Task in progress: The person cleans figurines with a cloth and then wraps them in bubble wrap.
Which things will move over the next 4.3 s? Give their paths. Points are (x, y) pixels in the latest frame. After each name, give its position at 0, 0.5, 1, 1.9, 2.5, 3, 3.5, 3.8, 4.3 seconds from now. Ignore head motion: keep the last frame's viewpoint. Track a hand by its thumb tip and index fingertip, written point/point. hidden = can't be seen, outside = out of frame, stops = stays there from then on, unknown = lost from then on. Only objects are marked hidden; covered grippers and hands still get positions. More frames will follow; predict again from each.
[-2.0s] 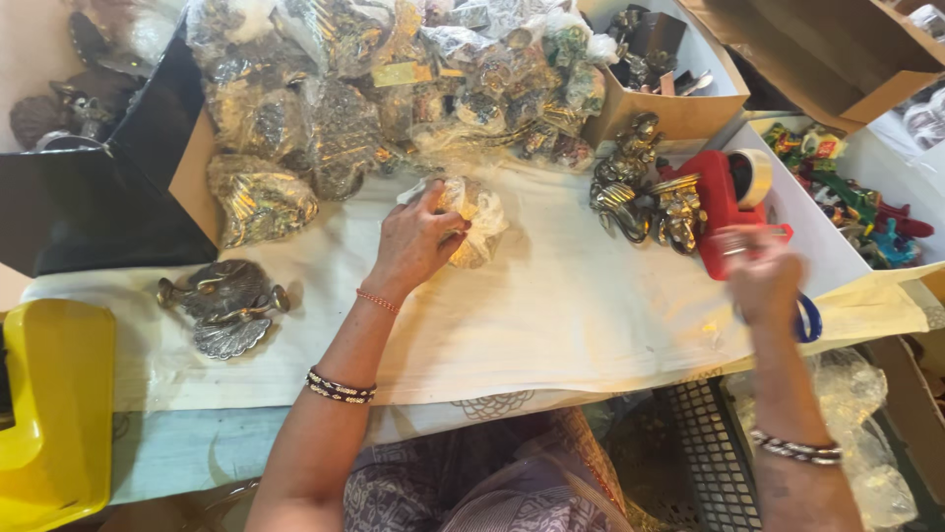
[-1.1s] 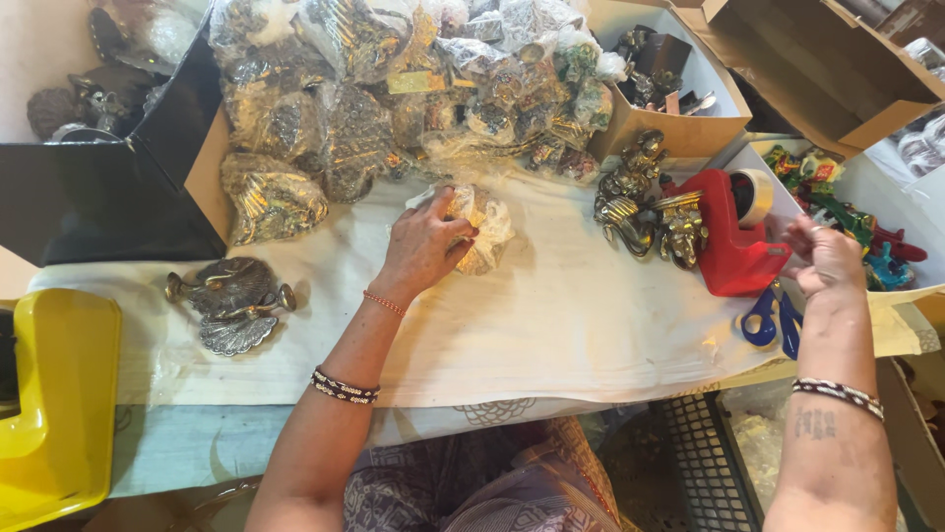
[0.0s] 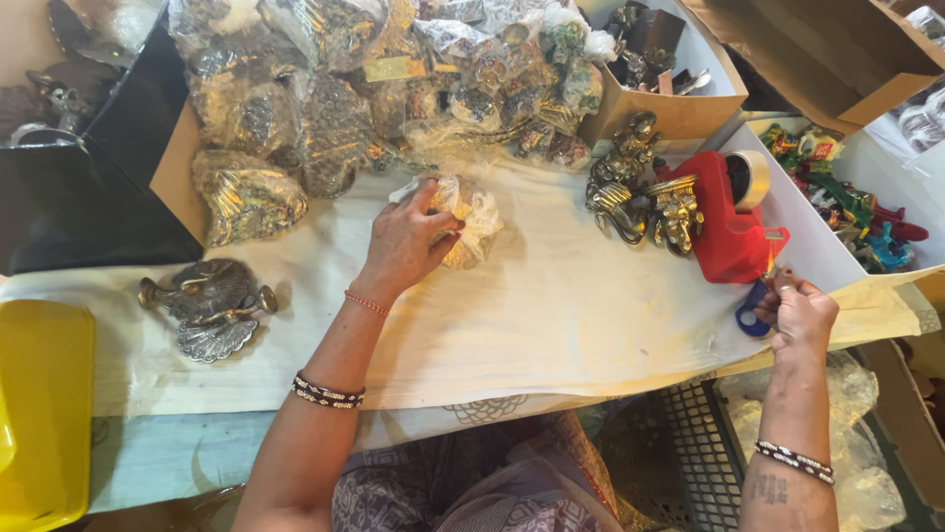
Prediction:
strip of clear tape: (771, 262) (773, 291) (564, 197) (465, 229) hidden hidden hidden hidden hidden
left hand: (457, 239)/(455, 231) (458, 240)/(456, 230) (460, 241)/(457, 230) (451, 242)/(473, 211) (461, 238)/(459, 223) (448, 222)/(458, 202) (445, 227)/(453, 226) (446, 229)/(455, 218) (456, 287)/(457, 224)
right hand: (780, 271)/(774, 282) (791, 286)/(784, 299) (562, 227)/(559, 224) (464, 228)/(465, 252) (470, 235)/(464, 253) (461, 231)/(457, 254) (455, 239)/(461, 266) (468, 258)/(466, 260) (453, 253)/(475, 269)

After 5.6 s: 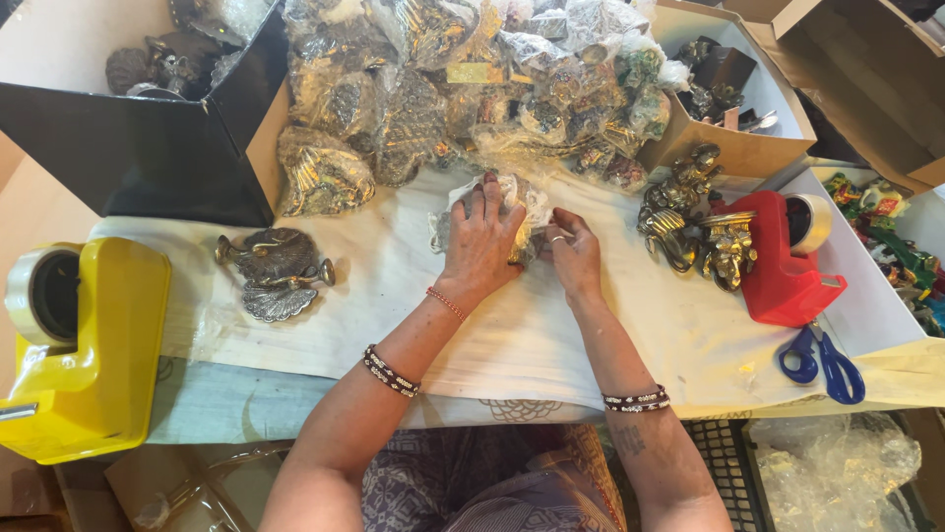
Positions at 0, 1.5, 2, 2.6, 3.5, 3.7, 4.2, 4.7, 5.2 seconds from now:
bubble-wrapped figurine: (520, 241) (502, 209) (534, 186) (517, 184) outside outside outside outside outside
white cloth: (520, 199) (438, 230) (438, 230) (438, 230) (504, 216) (522, 230) (544, 219) (538, 223) (521, 239)
left hand: (521, 269)/(514, 207) (454, 181)/(495, 179) (531, 226)/(485, 170) (532, 223)/(472, 174) (585, 20)/outside outside outside (572, 16)/outside (599, 56)/(595, 18)
right hand: (550, 227)/(553, 210) (538, 209)/(517, 210) (567, 200)/(554, 203) (569, 198)/(548, 209) (524, 237)/(521, 232) (525, 240)/(524, 234) (533, 251)/(528, 239) (527, 242)/(524, 235) (522, 240)/(520, 237)

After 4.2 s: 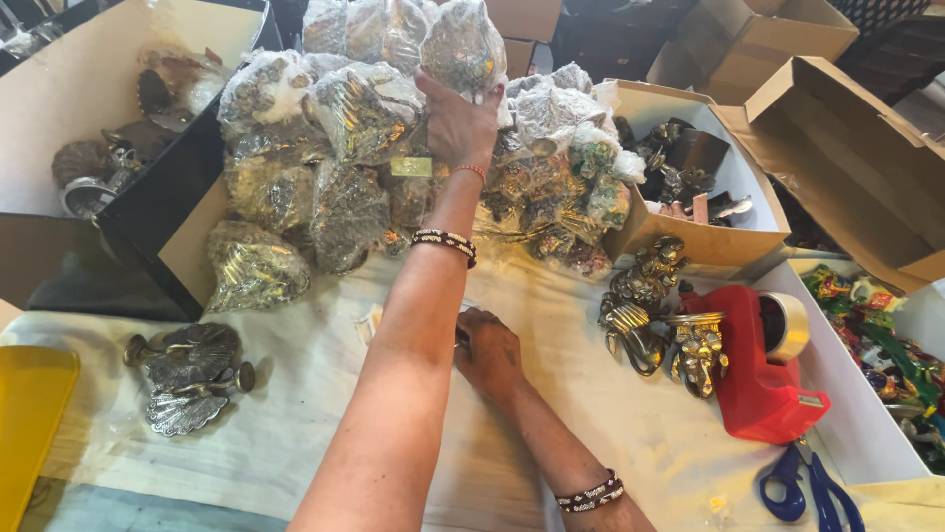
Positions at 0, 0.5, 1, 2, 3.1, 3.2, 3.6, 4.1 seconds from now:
bubble-wrapped figurine: (462, 52) (456, 56) (444, 73) stops
white cloth: (461, 316) (454, 321) (436, 337) (429, 340) (424, 335) (428, 336) stops
left hand: (501, 88)/(415, 69) (499, 103)/(469, 67) (521, 146)/(508, 112) (433, 325)/(413, 293) stops
right hand: (458, 346)/(453, 332) (450, 337)/(448, 328) (447, 333)/(446, 329) (460, 327)/(477, 302) outside outside outside (458, 362)/(474, 318)

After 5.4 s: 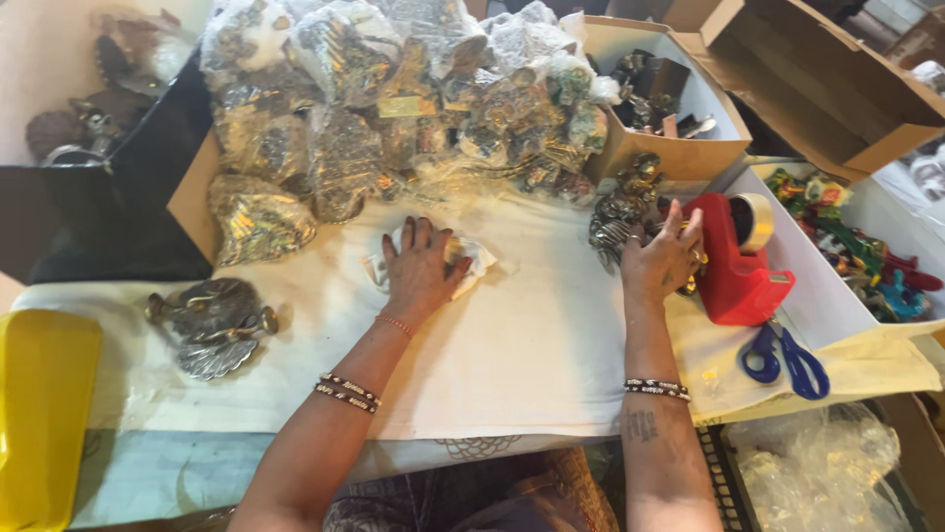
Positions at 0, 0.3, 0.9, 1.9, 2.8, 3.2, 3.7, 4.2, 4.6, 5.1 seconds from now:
white cloth: (470, 262) (472, 260) (469, 261) (465, 239) (499, 248) (534, 234) (523, 241) (513, 240) (504, 243) (528, 223)
small brass figurine with round base: (690, 263) (685, 257) (675, 233) (488, 256) (481, 266) (490, 254) (487, 253) (484, 258) (475, 253) (482, 251)
left hand: (466, 262)/(445, 229) (466, 266)/(451, 238) (467, 265)/(451, 237) (450, 220)/(444, 215) (511, 295)/(478, 209) (502, 293)/(469, 219) (505, 294)/(472, 214) (505, 298)/(471, 218) (497, 281)/(468, 226) (495, 291)/(465, 218)
right hand: (637, 229)/(674, 202) (645, 214)/(668, 204) (643, 215)/(689, 202) (474, 282)/(487, 221) (501, 251)/(496, 227) (545, 239)/(539, 213) (534, 241)/(519, 225) (525, 245)/(510, 224) (517, 254)/(504, 230) (539, 240)/(529, 215)

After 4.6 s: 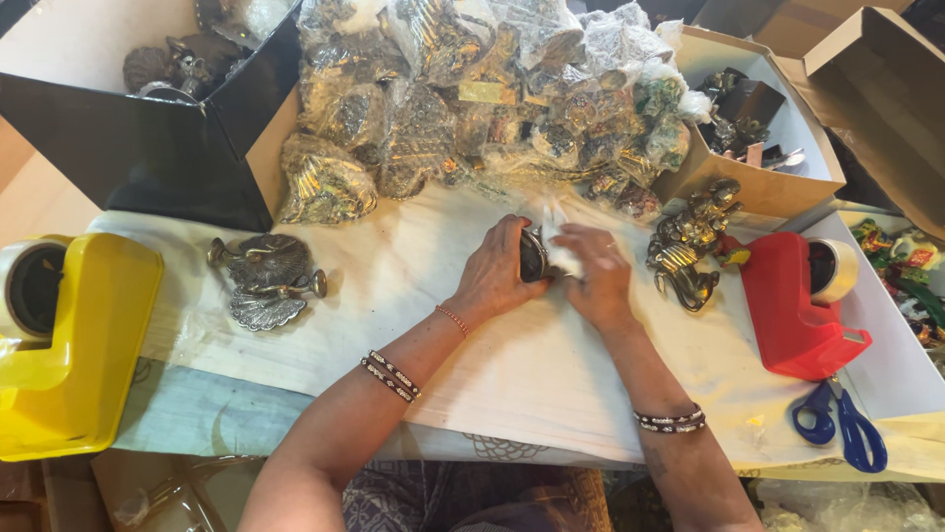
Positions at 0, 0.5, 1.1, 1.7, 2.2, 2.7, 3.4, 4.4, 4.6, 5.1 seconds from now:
white cloth: (563, 248) (589, 232) (565, 247) (570, 247) (562, 248) (591, 235) (574, 216) (593, 242) (586, 223) (580, 219)
left hand: (547, 286)/(527, 224) (543, 295)/(525, 216) (544, 261)/(514, 209) (520, 285)/(526, 222) (533, 241)/(502, 221) (539, 264)/(512, 196) (534, 245)/(508, 243) (533, 277)/(521, 211) stops
right hand: (574, 262)/(565, 235) (597, 251)/(592, 224) (586, 261)/(573, 236) (583, 260)/(578, 245) (581, 258)/(573, 238) (599, 254)/(594, 228) (593, 248)/(589, 222) (612, 261)/(604, 241) (607, 254)/(591, 221) (601, 255)/(575, 229)

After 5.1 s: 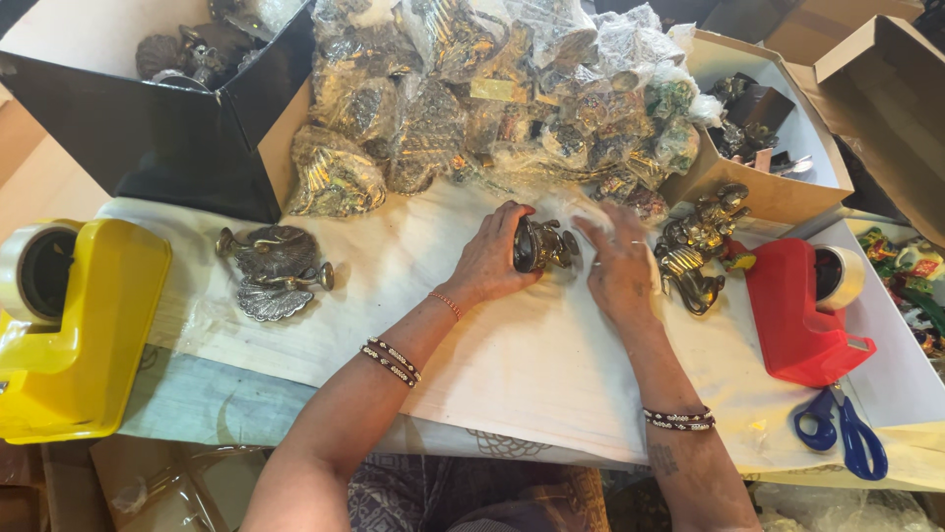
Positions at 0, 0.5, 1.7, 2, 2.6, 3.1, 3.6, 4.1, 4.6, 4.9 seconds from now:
white cloth: (588, 220) (583, 223) (535, 225) (586, 252) (564, 229) (553, 230) (547, 233) (559, 233) (579, 218) (570, 237)
small brass figurine with round base: (545, 247) (545, 245) (540, 268) (552, 257) (551, 259) (542, 264) (541, 267) (542, 265) (547, 246) (547, 256)
left hand: (539, 277)/(530, 210) (539, 277)/(530, 210) (555, 286)/(532, 215) (551, 290)/(538, 203) (546, 293)/(543, 214) (544, 294)/(534, 218) (539, 294)/(533, 219) (541, 291)/(550, 229) (562, 269)/(538, 211) (545, 238)/(521, 227)
right hand: (608, 256)/(583, 230) (605, 260)/(578, 233) (559, 255)/(556, 223) (600, 253)/(593, 235) (585, 248)/(577, 230) (570, 255)/(562, 238) (572, 258)/(567, 237) (582, 251)/(577, 234) (606, 243)/(603, 223) (596, 247)/(590, 230)

